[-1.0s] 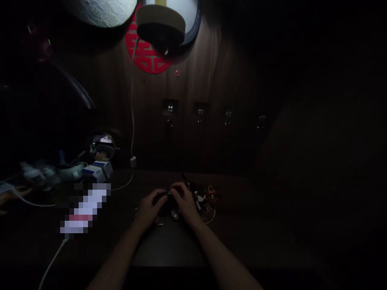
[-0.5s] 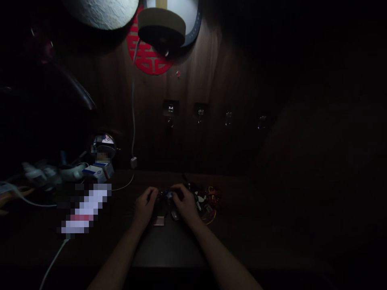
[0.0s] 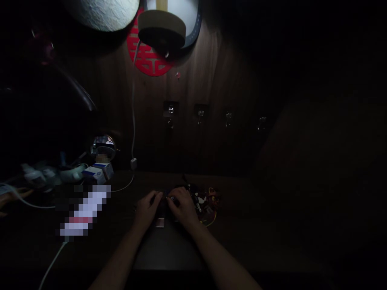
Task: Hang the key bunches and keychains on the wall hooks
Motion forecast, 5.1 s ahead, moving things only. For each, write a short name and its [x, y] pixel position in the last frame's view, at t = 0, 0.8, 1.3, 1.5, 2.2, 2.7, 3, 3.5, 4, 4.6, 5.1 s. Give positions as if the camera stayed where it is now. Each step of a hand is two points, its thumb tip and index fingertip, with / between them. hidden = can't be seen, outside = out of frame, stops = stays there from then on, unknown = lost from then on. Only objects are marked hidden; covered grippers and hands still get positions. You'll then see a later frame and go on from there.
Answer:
small silver key: hidden [166, 194] [168, 196] [174, 189] [178, 135] [169, 122] stops
left hand: [161, 193]/[161, 200] [161, 194]/[162, 194] [163, 196]/[166, 194] [155, 191]/[158, 188] [152, 188]/[155, 187] [153, 188]/[156, 187] [153, 188]/[156, 188] [151, 188]/[155, 187] [146, 188]/[148, 186] [149, 195]/[151, 196] [147, 195]/[150, 190]
right hand: [169, 198]/[167, 199] [170, 195]/[168, 197] [174, 192]/[173, 194] [176, 184]/[176, 186] [181, 128]/[181, 131] [173, 120]/[172, 122] [172, 124]/[172, 128] [172, 161]/[170, 159] [167, 204]/[164, 203] stops

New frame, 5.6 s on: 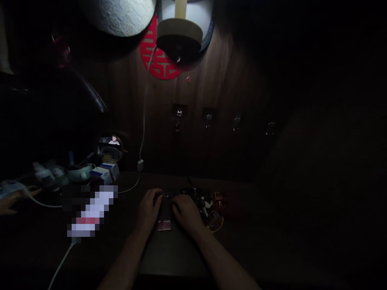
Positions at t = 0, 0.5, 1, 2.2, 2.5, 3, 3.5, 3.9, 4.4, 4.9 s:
silver key on ring: [166, 197] [170, 196] [173, 196] [171, 194] [171, 194] [180, 193] [190, 191] [188, 171] [177, 129] [176, 124]
left hand: [161, 196]/[163, 193] [168, 197]/[168, 194] [172, 203]/[172, 192] [164, 191]/[165, 194] [164, 192]/[165, 195] [144, 187]/[145, 187] [141, 188]/[143, 189] [144, 187]/[146, 190] [146, 186]/[148, 191] [148, 186]/[149, 190]
right hand: [174, 205]/[170, 205] [173, 202]/[170, 192] [175, 199]/[170, 190] [177, 196]/[173, 191] [175, 198]/[173, 191] [182, 192]/[181, 194] [192, 185]/[195, 189] [191, 165]/[191, 163] [179, 123]/[179, 122] [171, 126]/[175, 121]

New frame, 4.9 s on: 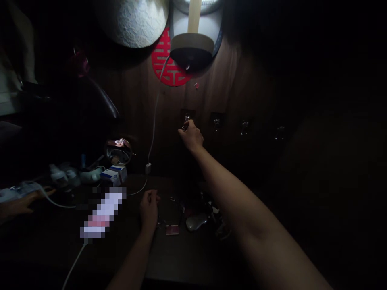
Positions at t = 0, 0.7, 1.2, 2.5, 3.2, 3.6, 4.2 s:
pink square keychain: [172, 230] [172, 230] [172, 230] [179, 226] stops
left hand: [156, 190]/[157, 194] [154, 191]/[155, 194] [150, 190]/[154, 192] [171, 203]/[175, 196] [177, 203]/[178, 197] [175, 200]/[175, 198] [170, 196]/[171, 196]
right hand: [180, 130]/[183, 126] [178, 178]/[179, 163] [177, 213]/[172, 207] [181, 206]/[176, 207] [184, 196]/[182, 198] [180, 201]/[177, 196] [186, 197]/[181, 194]

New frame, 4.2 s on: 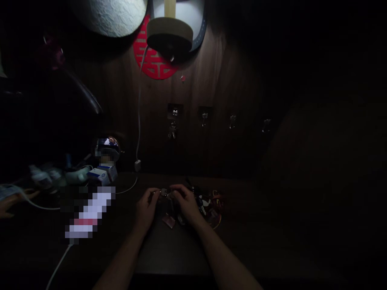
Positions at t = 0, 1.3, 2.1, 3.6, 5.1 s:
silver key bunch: [164, 194] [171, 190] [167, 140] [173, 132] [173, 132]
left hand: [158, 192]/[160, 192] [167, 194]/[169, 190] [166, 137]/[164, 136] [167, 171]/[168, 159] [167, 200]/[170, 197]
right hand: [174, 191]/[170, 189] [174, 190]/[173, 193] [187, 181]/[183, 184] [186, 183]/[183, 187] [213, 192]/[209, 192]

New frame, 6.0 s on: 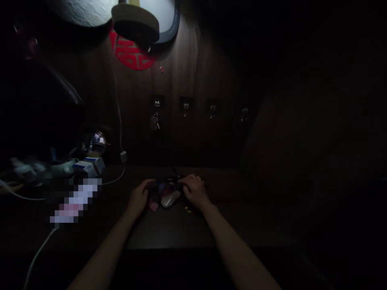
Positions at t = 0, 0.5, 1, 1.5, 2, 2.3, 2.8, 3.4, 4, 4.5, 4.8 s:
blue key fob: [161, 187] [159, 187] [156, 186] [152, 186] [148, 186] [149, 187] [146, 190] [151, 186] [170, 158] [184, 135] [186, 119]
left hand: [147, 191]/[156, 180] [143, 190]/[149, 176] [139, 189]/[145, 176] [142, 192]/[150, 182] [142, 188]/[146, 182] [139, 188]/[140, 176] [138, 193]/[142, 182] [150, 185]/[151, 187] [166, 152]/[166, 156] [186, 128]/[182, 129] [188, 115]/[187, 113]
right hand: [184, 186]/[177, 183] [180, 186]/[177, 186] [185, 183]/[182, 182] [174, 192]/[169, 187] [187, 182]/[182, 181] [199, 179]/[193, 174] [198, 180]/[191, 177] [197, 181]/[190, 180] [195, 182]/[188, 181] stops

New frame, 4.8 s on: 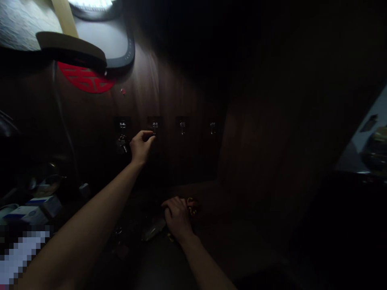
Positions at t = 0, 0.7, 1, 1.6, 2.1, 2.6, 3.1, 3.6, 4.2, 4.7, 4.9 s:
small dark keychain: hidden hidden hidden hidden hidden hidden [122, 217] [150, 208] [155, 209] [159, 163] [156, 147]
left hand: [155, 136]/[154, 133] [154, 150]/[153, 147] [152, 173]/[155, 172] [124, 205]/[126, 203] [102, 221]/[106, 218] [112, 230]/[116, 227] [118, 216]/[124, 210] [145, 207]/[151, 202] [105, 220]/[112, 213] [105, 221]/[109, 218] [105, 221]/[110, 219]
right hand: [169, 208]/[161, 208] [167, 209]/[161, 209] [168, 210]/[161, 210] [166, 210]/[160, 212] [167, 210]/[160, 212] [166, 210]/[160, 212] [160, 211]/[153, 208] [147, 216]/[145, 214] [155, 207]/[158, 207] [159, 159]/[162, 161] [155, 140]/[158, 143]

